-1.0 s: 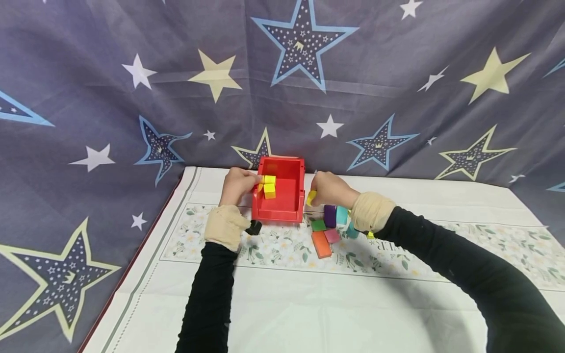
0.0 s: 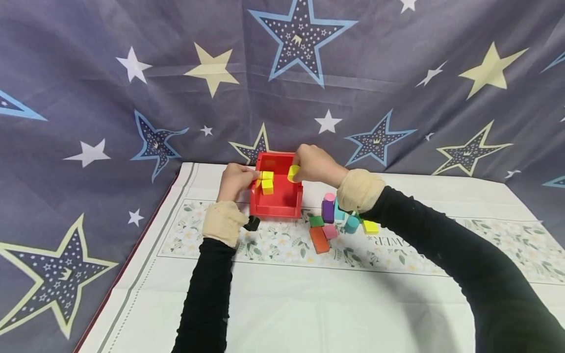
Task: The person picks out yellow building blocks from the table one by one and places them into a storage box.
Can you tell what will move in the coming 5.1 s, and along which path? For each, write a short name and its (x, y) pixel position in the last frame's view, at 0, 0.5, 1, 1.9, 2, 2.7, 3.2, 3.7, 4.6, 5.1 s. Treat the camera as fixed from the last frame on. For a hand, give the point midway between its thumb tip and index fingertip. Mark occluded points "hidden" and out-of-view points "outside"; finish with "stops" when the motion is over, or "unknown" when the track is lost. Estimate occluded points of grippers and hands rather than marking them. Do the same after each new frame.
yellow half-round block: (293, 174) (277, 176) (265, 181) (262, 191) (262, 191) (262, 194) (261, 197) stops
right hand: (287, 178) (273, 180) (267, 182) (258, 187) (258, 188) (257, 191) stops

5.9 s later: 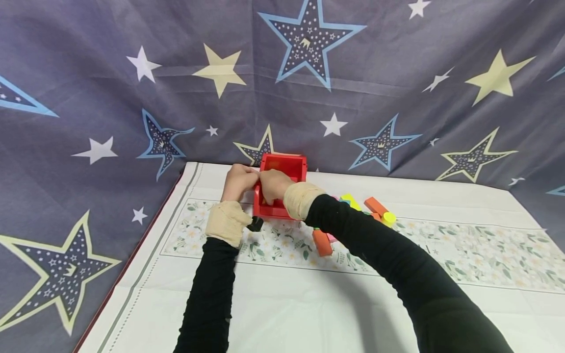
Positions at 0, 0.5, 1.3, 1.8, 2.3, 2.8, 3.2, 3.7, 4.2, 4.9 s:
right hand: (261, 195) (265, 195) (262, 196) (262, 196) (262, 196) (262, 194) (263, 195) (262, 196) (263, 196) (287, 176)

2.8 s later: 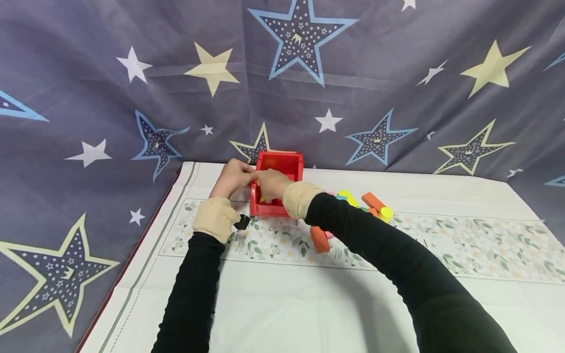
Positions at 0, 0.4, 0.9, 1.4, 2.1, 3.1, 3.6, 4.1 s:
right hand: (259, 193) (260, 193) (258, 194) (260, 195) (283, 174) (340, 177) (368, 191) (376, 206)

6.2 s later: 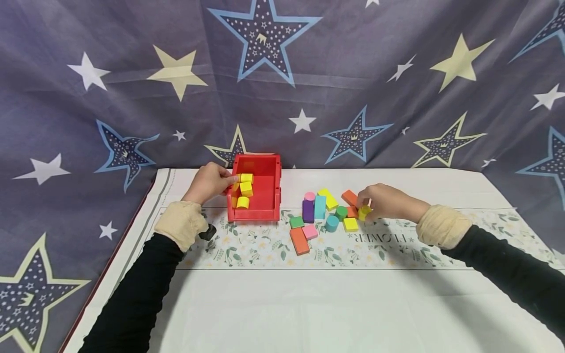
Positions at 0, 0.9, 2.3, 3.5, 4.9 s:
yellow cylinder block: (364, 212) (364, 213) (364, 212) (330, 175) (258, 168)
right hand: (354, 215) (354, 217) (353, 217) (319, 180) (249, 173)

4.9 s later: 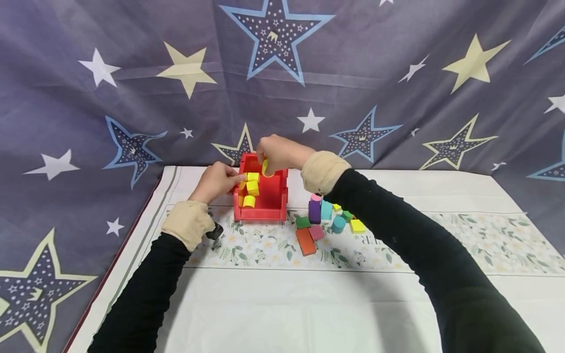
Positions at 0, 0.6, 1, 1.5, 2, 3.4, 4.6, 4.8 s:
yellow cylinder block: (266, 168) (264, 181) (264, 187) (263, 195) (263, 200) stops
right hand: (257, 172) (255, 180) (254, 185) (252, 189) (251, 195) (246, 199) (248, 197) (249, 191)

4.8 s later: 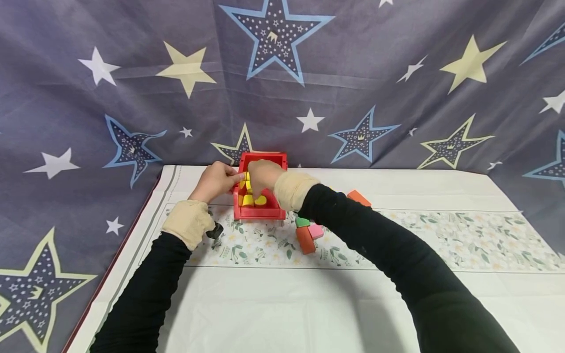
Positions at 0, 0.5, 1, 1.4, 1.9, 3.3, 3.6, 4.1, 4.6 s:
right hand: (248, 191) (258, 175) (276, 170) (294, 166) (320, 175) (349, 224) (348, 225) stops

